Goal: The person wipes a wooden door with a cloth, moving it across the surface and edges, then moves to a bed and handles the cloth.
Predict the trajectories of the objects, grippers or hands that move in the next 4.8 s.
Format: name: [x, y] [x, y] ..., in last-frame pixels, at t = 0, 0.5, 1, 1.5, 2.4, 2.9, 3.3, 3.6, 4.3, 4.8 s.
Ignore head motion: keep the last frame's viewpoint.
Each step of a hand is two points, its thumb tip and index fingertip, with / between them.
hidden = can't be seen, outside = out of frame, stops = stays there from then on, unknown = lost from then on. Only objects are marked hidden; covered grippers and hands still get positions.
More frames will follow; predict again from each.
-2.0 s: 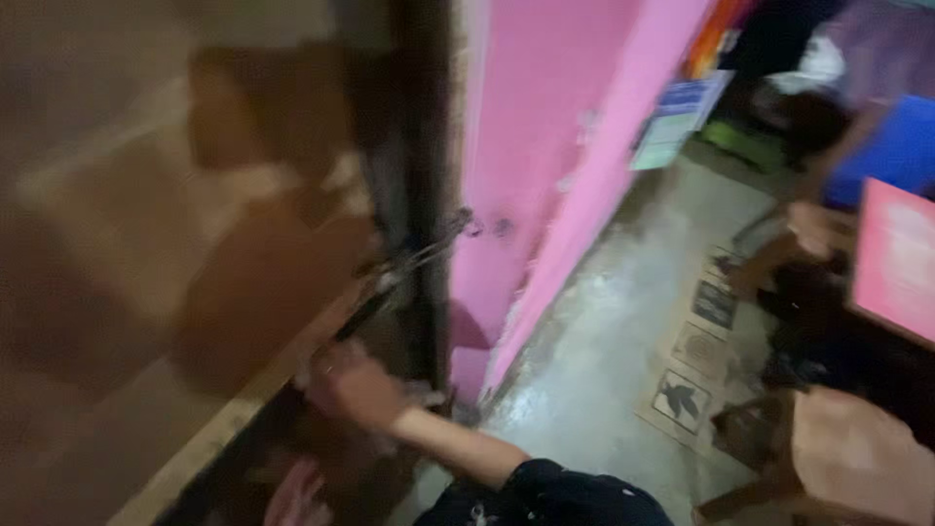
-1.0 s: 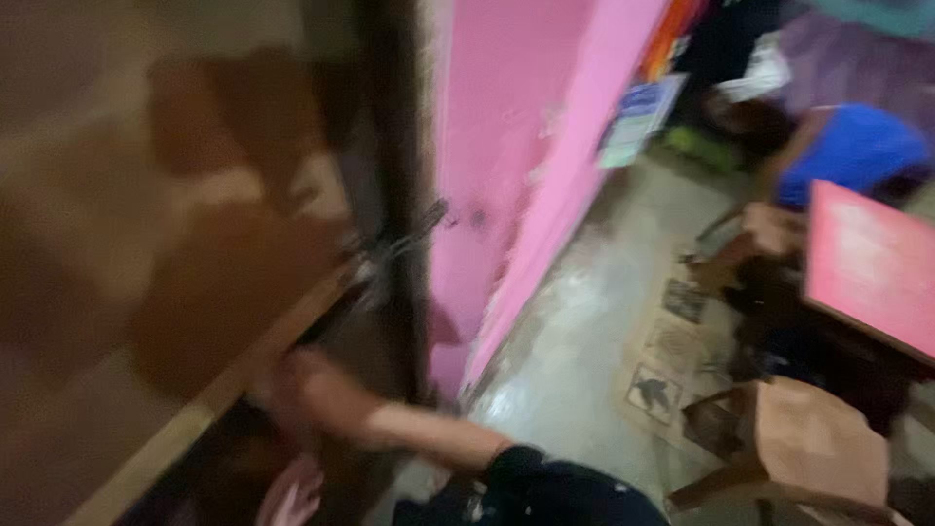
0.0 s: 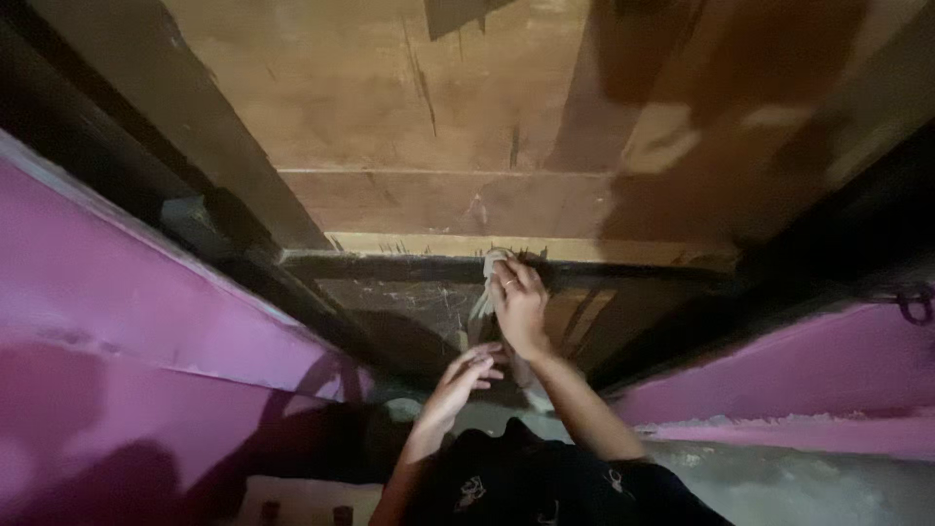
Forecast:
beige cleaning cloth: [492, 289] [453, 332] [284, 305] [373, 323] [582, 316] [629, 217] [670, 223] [579, 247] [571, 196] [521, 204]
left hand: [487, 356]/[497, 346] [443, 332]/[439, 314] [297, 288]/[262, 292] [418, 278]/[404, 282] [544, 350]/[558, 329] [467, 390]/[484, 376] [453, 385]/[470, 375] [477, 368]/[493, 365] [464, 374]/[479, 372] [458, 380]/[474, 376]
right hand: [495, 280]/[498, 264] [486, 337]/[474, 321] [497, 355]/[487, 321] [514, 372]/[507, 340] [594, 318]/[602, 292] [624, 208]/[652, 177] [690, 172]/[730, 139] [600, 211]/[606, 178] [561, 171]/[597, 125] [513, 190]/[542, 145]

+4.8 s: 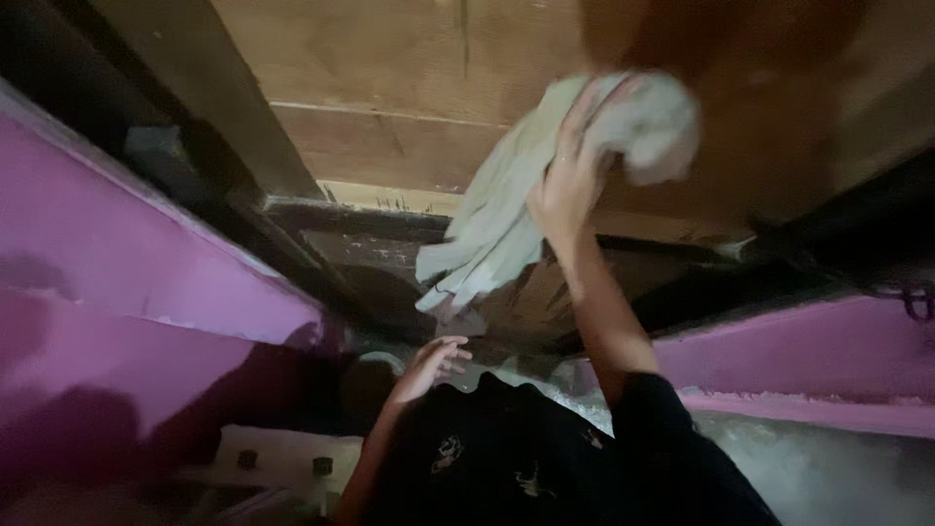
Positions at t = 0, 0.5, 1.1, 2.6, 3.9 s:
beige cleaning cloth: [541, 168] [493, 176] [396, 124] [672, 261] [309, 311]
left hand: [450, 343]/[466, 340] [430, 351]/[446, 348] [403, 351]/[418, 345] [503, 350]/[511, 354] [306, 296]/[302, 286]
right hand: [534, 152]/[572, 105] [478, 157]/[503, 121] [334, 109]/[362, 54] [704, 239]/[708, 234] [409, 368]/[388, 347]

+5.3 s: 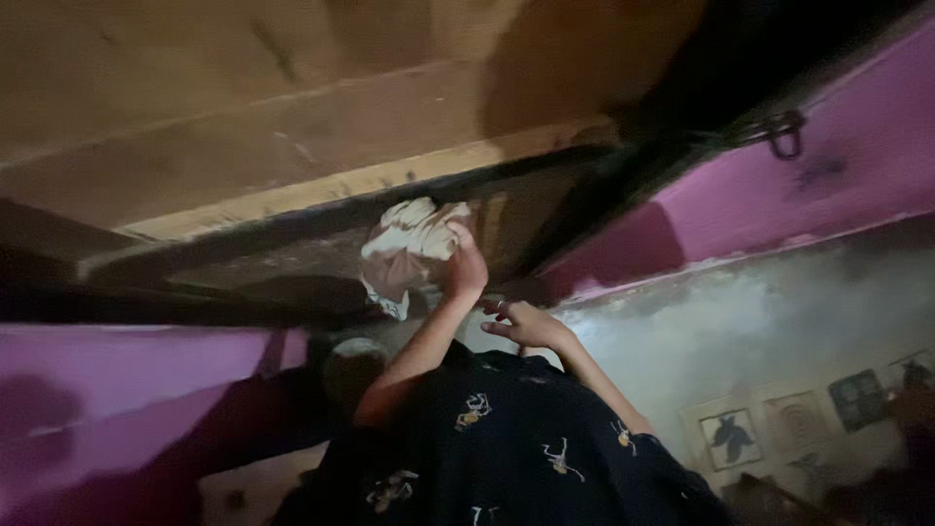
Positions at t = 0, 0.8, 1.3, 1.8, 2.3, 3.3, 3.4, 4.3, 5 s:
beige cleaning cloth: [409, 248] [558, 205] [516, 216] [373, 244] [178, 298] [460, 251] [470, 269] [485, 192] [365, 224]
left hand: [455, 224]/[461, 216] [611, 193]/[611, 199] [561, 207]/[561, 204] [423, 230]/[405, 209] [210, 254]/[204, 251] [482, 266]/[462, 269] [490, 283]/[465, 271] [412, 295]/[407, 273] [335, 326]/[335, 303]
right hand: [484, 328]/[483, 305] [600, 318]/[591, 301] [556, 317]/[553, 304] [470, 333]/[470, 321] [406, 353]/[399, 333] [477, 294]/[474, 242] [484, 279]/[482, 246] [496, 199]/[501, 166] [388, 209]/[372, 192]

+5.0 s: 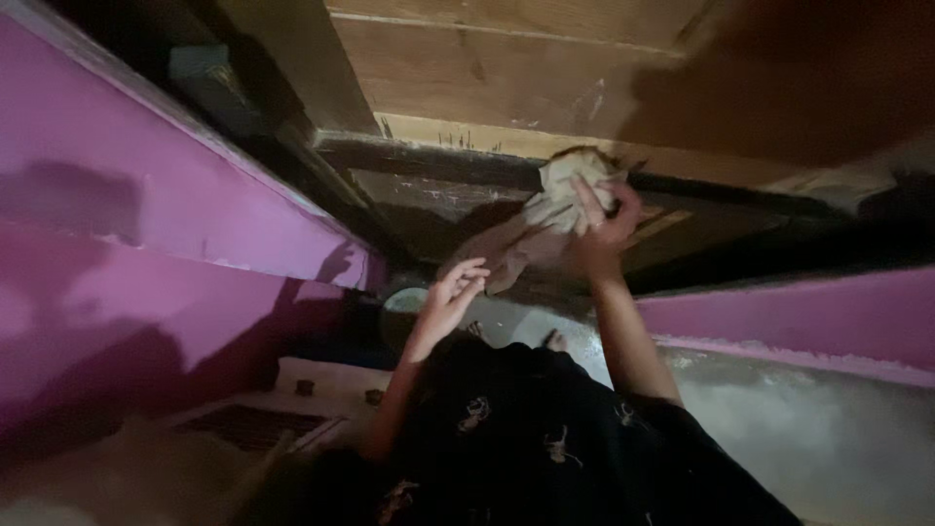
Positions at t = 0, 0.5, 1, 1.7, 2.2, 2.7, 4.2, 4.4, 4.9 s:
beige cleaning cloth: [562, 197] [573, 188] [682, 201] [705, 203] [552, 196] [675, 202] [450, 180] [413, 172] [477, 162]
left hand: [480, 278]/[483, 257] [541, 251]/[547, 218] [660, 213]/[699, 177] [669, 220]/[710, 193] [531, 201]/[550, 165] [649, 218]/[681, 187] [425, 189]/[423, 168] [397, 182]/[382, 154] [504, 188]/[481, 161]
right hand: [589, 191]/[588, 170] [580, 212]/[592, 179] [696, 227]/[693, 198] [728, 223]/[723, 195] [570, 205]/[559, 176] [694, 224]/[690, 197] [470, 183]/[447, 158] [437, 177]/[417, 155] [497, 196]/[489, 173]

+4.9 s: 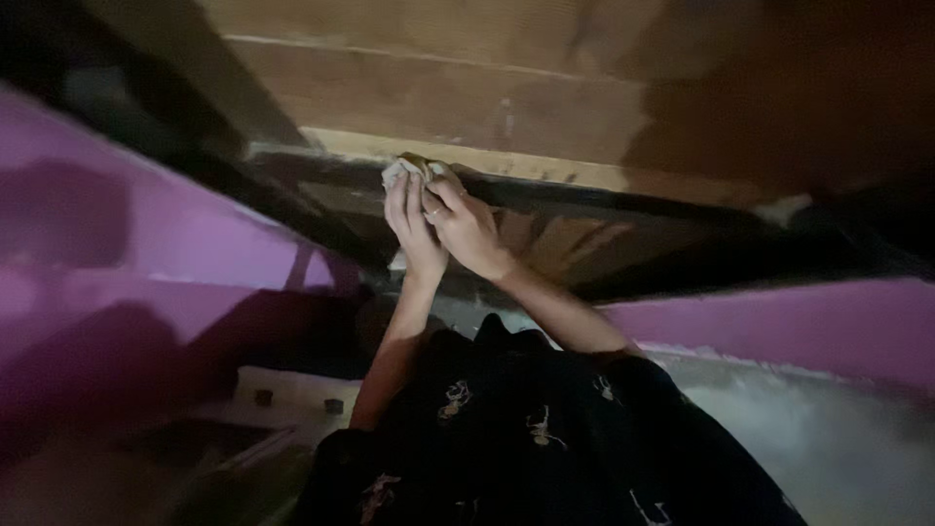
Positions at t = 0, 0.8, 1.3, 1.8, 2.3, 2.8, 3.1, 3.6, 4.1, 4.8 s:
beige cleaning cloth: [412, 181] [705, 218] [700, 218] [576, 203] [549, 214] [687, 401] [667, 487] outside outside outside
left hand: [441, 206]/[414, 180] [672, 251]/[717, 217] [659, 251]/[699, 213] [557, 248]/[576, 202] [545, 265]/[561, 218] [613, 404]/[638, 338] [645, 485]/[667, 457] outside outside outside
right hand: [433, 214]/[423, 192] [701, 252]/[705, 225] [674, 225]/[691, 215] [565, 221]/[570, 204] [568, 248]/[562, 224] [686, 433]/[727, 413] [696, 525]/[714, 501] outside outside outside

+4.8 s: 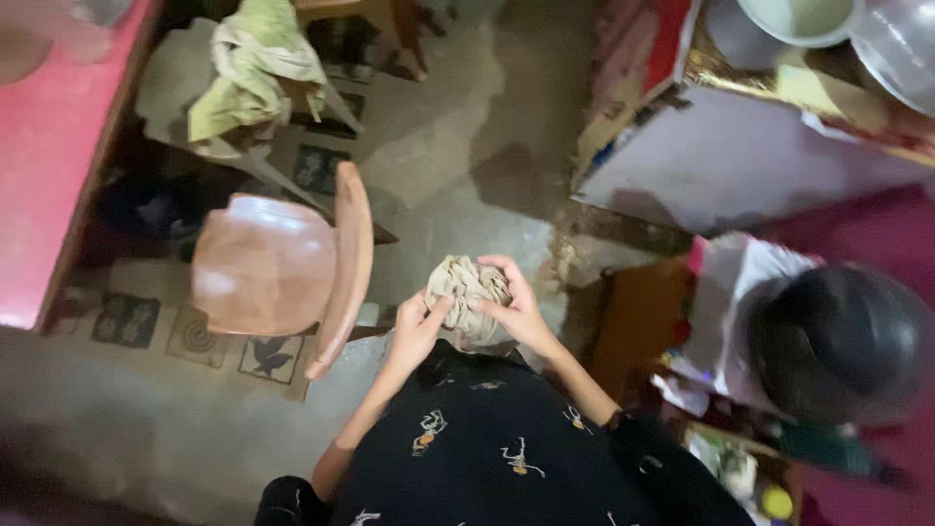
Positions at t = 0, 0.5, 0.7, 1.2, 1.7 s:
beige cleaning cloth: [467, 294] [464, 178] [473, 99] outside outside
left hand: [449, 297]/[453, 288] [456, 175]/[459, 185] [461, 98]/[467, 113] outside outside
right hand: [472, 303]/[478, 259] [471, 172]/[468, 159] [481, 94]/[481, 79] outside outside

